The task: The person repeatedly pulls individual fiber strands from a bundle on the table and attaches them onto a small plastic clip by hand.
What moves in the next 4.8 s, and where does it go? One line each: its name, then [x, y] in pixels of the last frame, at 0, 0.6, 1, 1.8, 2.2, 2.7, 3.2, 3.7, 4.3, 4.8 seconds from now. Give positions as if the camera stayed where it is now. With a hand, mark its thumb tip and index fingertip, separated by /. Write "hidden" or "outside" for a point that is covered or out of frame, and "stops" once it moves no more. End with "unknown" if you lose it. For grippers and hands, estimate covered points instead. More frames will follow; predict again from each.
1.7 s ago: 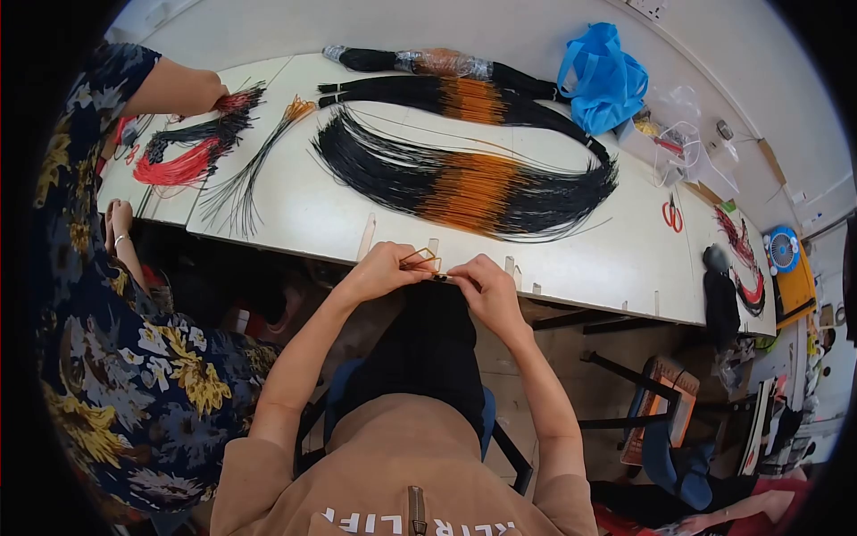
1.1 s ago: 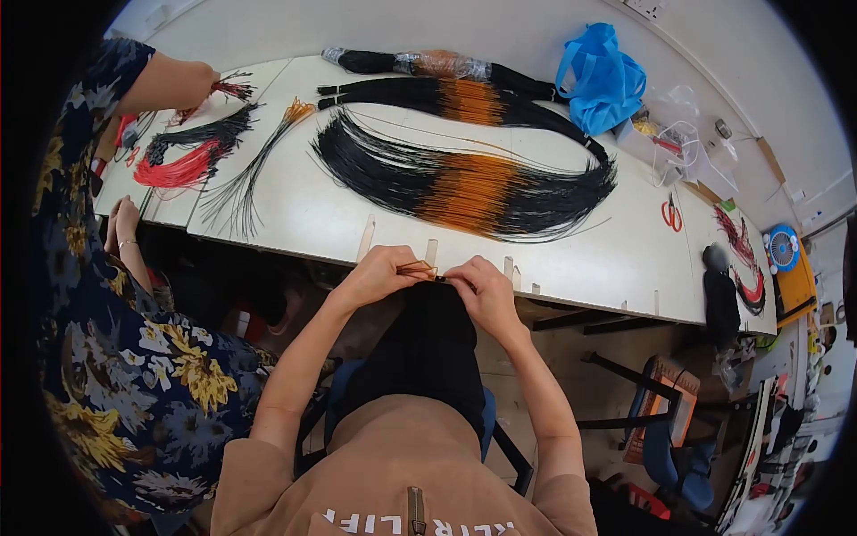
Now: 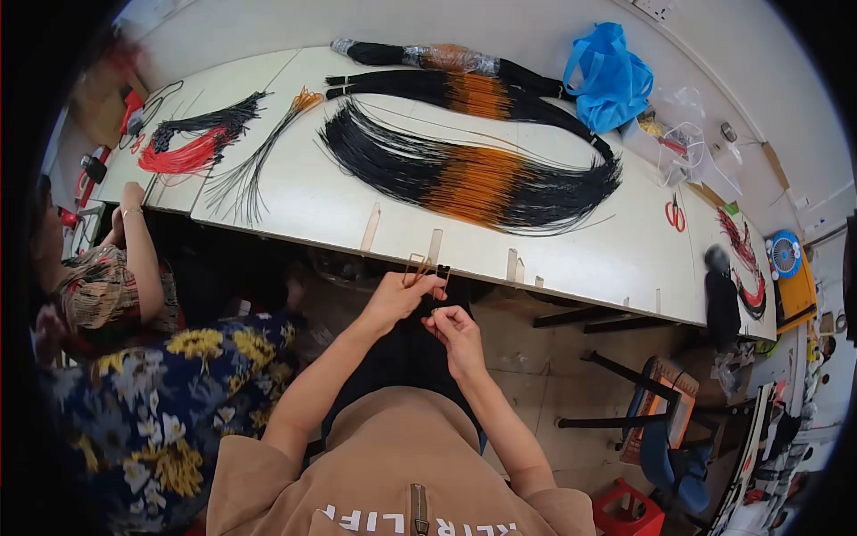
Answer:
bunch of folded orange-and-black strands: [415, 271] [376, 240] [305, 221] [431, 235] [419, 240] [418, 240] [417, 233] [399, 235] [419, 251] [417, 254]
black strand with orange middle: hidden [472, 216] [550, 130] [459, 252] [463, 256] [462, 257] [441, 255] [435, 256] [444, 265] [443, 267]
left hand: [433, 284]/[441, 288] [400, 240]/[404, 260] [337, 207]/[343, 218] [441, 257]/[423, 259] [429, 260]/[415, 262] [428, 259]/[417, 260] [423, 252]/[413, 252] [409, 256]/[402, 254] [422, 266]/[412, 261] [421, 268]/[412, 263]
right hand: [439, 315]/[435, 316] [481, 213]/[481, 206] [559, 148]/[556, 138] [487, 255]/[482, 256] [502, 261]/[501, 259] [501, 263]/[502, 263] [464, 257]/[463, 254] [465, 261]/[467, 261] [462, 267]/[461, 265] [459, 268]/[458, 266]

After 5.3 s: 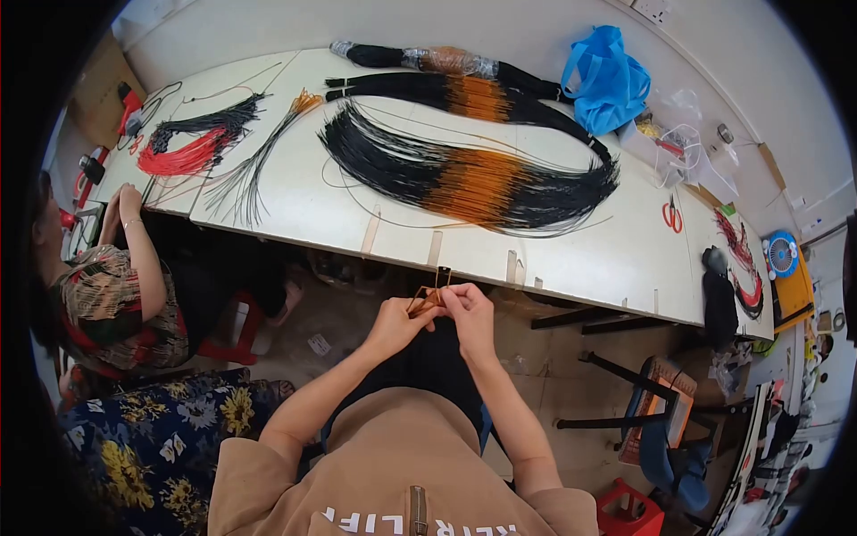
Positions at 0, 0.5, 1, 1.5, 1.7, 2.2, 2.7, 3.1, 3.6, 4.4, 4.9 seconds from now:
bunch of folded orange-and-black strands: [422, 303] [413, 269] [419, 255] [288, 208] [242, 223] [434, 244] [416, 236] [398, 240] [421, 252] [420, 293] [422, 267]
black strand with orange middle: hidden hidden [467, 224] [625, 100] [501, 173] [455, 262] [447, 260] [437, 260] [445, 269] [443, 279] [443, 279]
left hand: [433, 313]/[431, 318] [433, 281]/[440, 290] [433, 258]/[444, 270] [317, 195]/[332, 209] [296, 189]/[306, 197] [444, 265]/[430, 263] [427, 260]/[412, 258] [408, 262]/[396, 260] [427, 269]/[412, 264] [433, 308]/[431, 315] [437, 280]/[442, 288]
right hand: [444, 294]/[441, 295] [439, 319]/[435, 318] [491, 231]/[489, 224] [627, 107]/[629, 98] [529, 173]/[525, 166] [476, 260]/[474, 261] [468, 263]/[467, 262] [468, 266]/[469, 265] [460, 270]/[460, 269] [443, 295]/[440, 296] [438, 317]/[434, 315]

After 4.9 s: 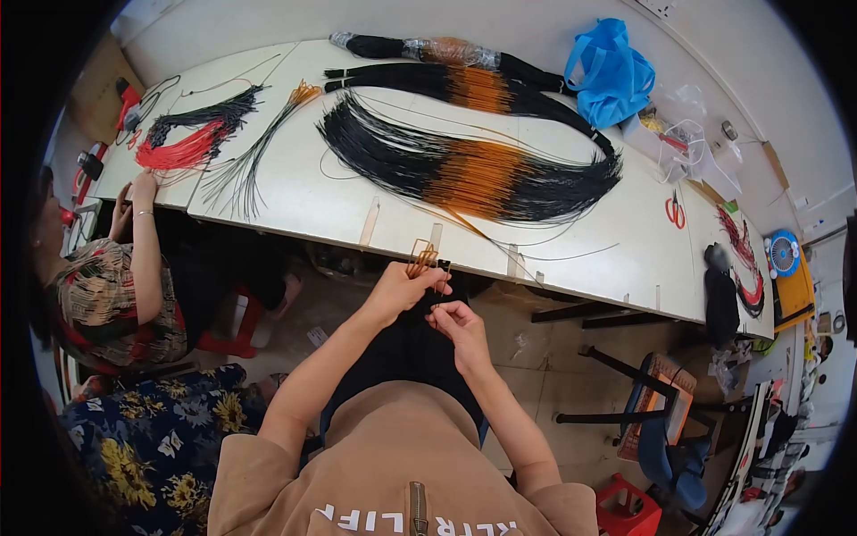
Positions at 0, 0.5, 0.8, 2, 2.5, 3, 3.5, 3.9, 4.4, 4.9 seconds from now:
bunch of folded orange-and-black strands: [422, 260] [413, 258] [417, 238] [414, 231] [422, 236] [420, 247] [422, 266] [424, 297] [423, 266] [386, 240]
black strand with orange middle: [443, 272] [445, 271] [447, 254] [465, 254] [447, 254] [444, 260] [444, 262] [442, 272] [443, 268] hidden
left hand: [437, 273]/[442, 281] [433, 268]/[434, 274] [433, 255]/[431, 260] [434, 255]/[427, 261] [433, 256]/[424, 259] [427, 261]/[411, 260] [421, 269]/[423, 262] [431, 305]/[433, 309] [439, 278]/[446, 288] [407, 238]/[421, 252]
right hand: [438, 311]/[434, 309] [458, 287]/[457, 283] [451, 272]/[446, 271] [496, 263]/[496, 264] [468, 257]/[467, 254] [459, 263]/[457, 261] [459, 266]/[458, 263] [442, 289]/[437, 287] [437, 313]/[434, 311] [476, 217]/[475, 209]

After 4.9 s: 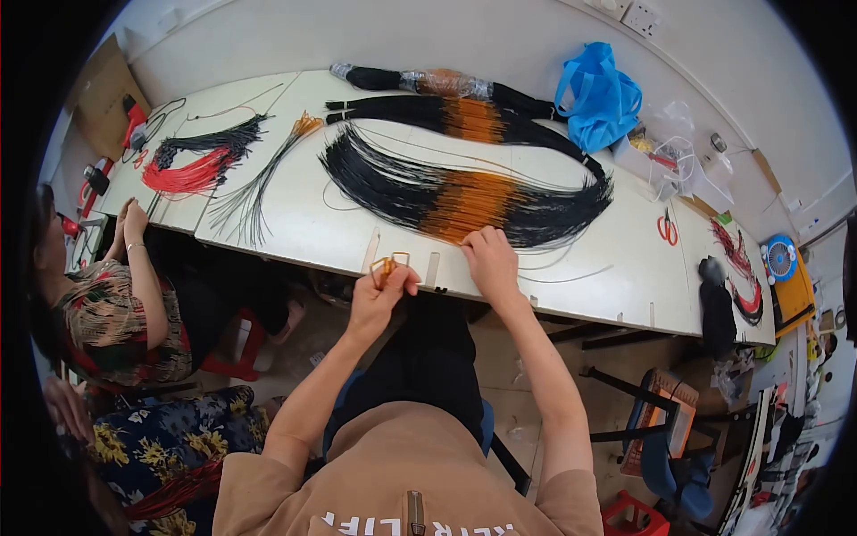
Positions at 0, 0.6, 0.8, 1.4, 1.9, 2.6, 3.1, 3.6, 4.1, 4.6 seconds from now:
bunch of folded orange-and-black strands: [386, 269] [324, 246] [303, 260] [428, 262] [419, 263] [422, 269] [423, 276] [424, 290] [418, 331] [421, 294]
black strand with orange middle: [459, 244] [546, 136] [555, 142] [458, 282] [460, 280] [444, 286] [442, 289] [446, 290] [438, 302] [441, 296]
left hand: [406, 268]/[419, 281] [345, 240]/[360, 253] [341, 248]/[351, 262] [438, 283]/[420, 284] [430, 281]/[414, 284] [429, 285]/[409, 287] [429, 290]/[414, 288] [423, 297]/[420, 295] [419, 331]/[419, 338] [441, 303]/[448, 309]
right hand: [471, 246]/[470, 239] [568, 155]/[568, 149] [574, 168]/[570, 167] [481, 281]/[478, 283] [493, 285]/[492, 285] [463, 286]/[463, 283] [458, 292]/[457, 291] [458, 294]/[457, 292] [440, 323]/[437, 323] [441, 341]/[439, 339]

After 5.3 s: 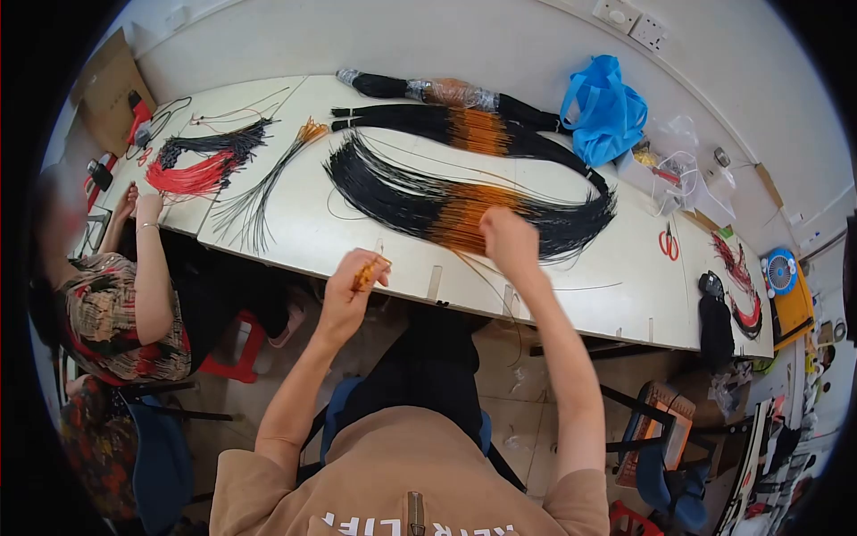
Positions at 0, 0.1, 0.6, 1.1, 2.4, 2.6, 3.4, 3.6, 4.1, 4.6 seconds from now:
bunch of folded orange-and-black strands: [364, 276] [339, 266] [375, 238] [398, 281] [419, 283] [418, 286] [418, 296] [420, 317] [413, 304] [424, 299]
black strand with orange middle: [477, 218] [518, 170] [444, 299] [439, 299] [443, 300] [442, 302] [443, 304] [440, 314] [442, 312] [449, 309]
left hand: [380, 265]/[388, 274] [359, 254]/[368, 263] [402, 257]/[399, 263] [411, 302]/[402, 303] [428, 298]/[408, 300] [427, 300]/[408, 300] [421, 309]/[411, 309] [434, 335]/[431, 338] [433, 317]/[437, 324] [444, 310]/[450, 318]
right hand: [492, 224]/[491, 218] [527, 180]/[524, 173] [469, 300]/[467, 303] [470, 302]/[468, 305] [464, 302]/[460, 300] [461, 304]/[458, 302] [457, 306]/[458, 305] [447, 321]/[446, 320] [441, 347]/[437, 346] [460, 322]/[460, 316]

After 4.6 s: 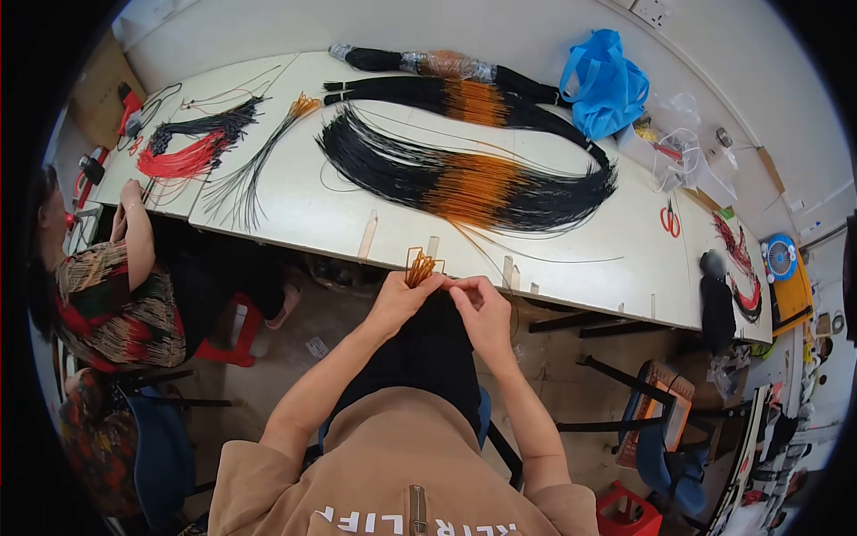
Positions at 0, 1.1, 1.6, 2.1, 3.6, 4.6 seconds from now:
bunch of folded orange-and-black strands: [419, 268] [418, 258] [413, 244] [416, 243] [417, 295] [414, 270]
left hand: [440, 280]/[447, 288] [430, 285]/[427, 286] [431, 270]/[426, 275] [431, 268]/[422, 272] [425, 307]/[424, 314] [435, 274]/[444, 277]
right hand: [458, 292]/[457, 286] [461, 279]/[456, 274] [485, 271]/[477, 272] [479, 264]/[475, 261] [439, 293]/[435, 292] [469, 287]/[468, 284]

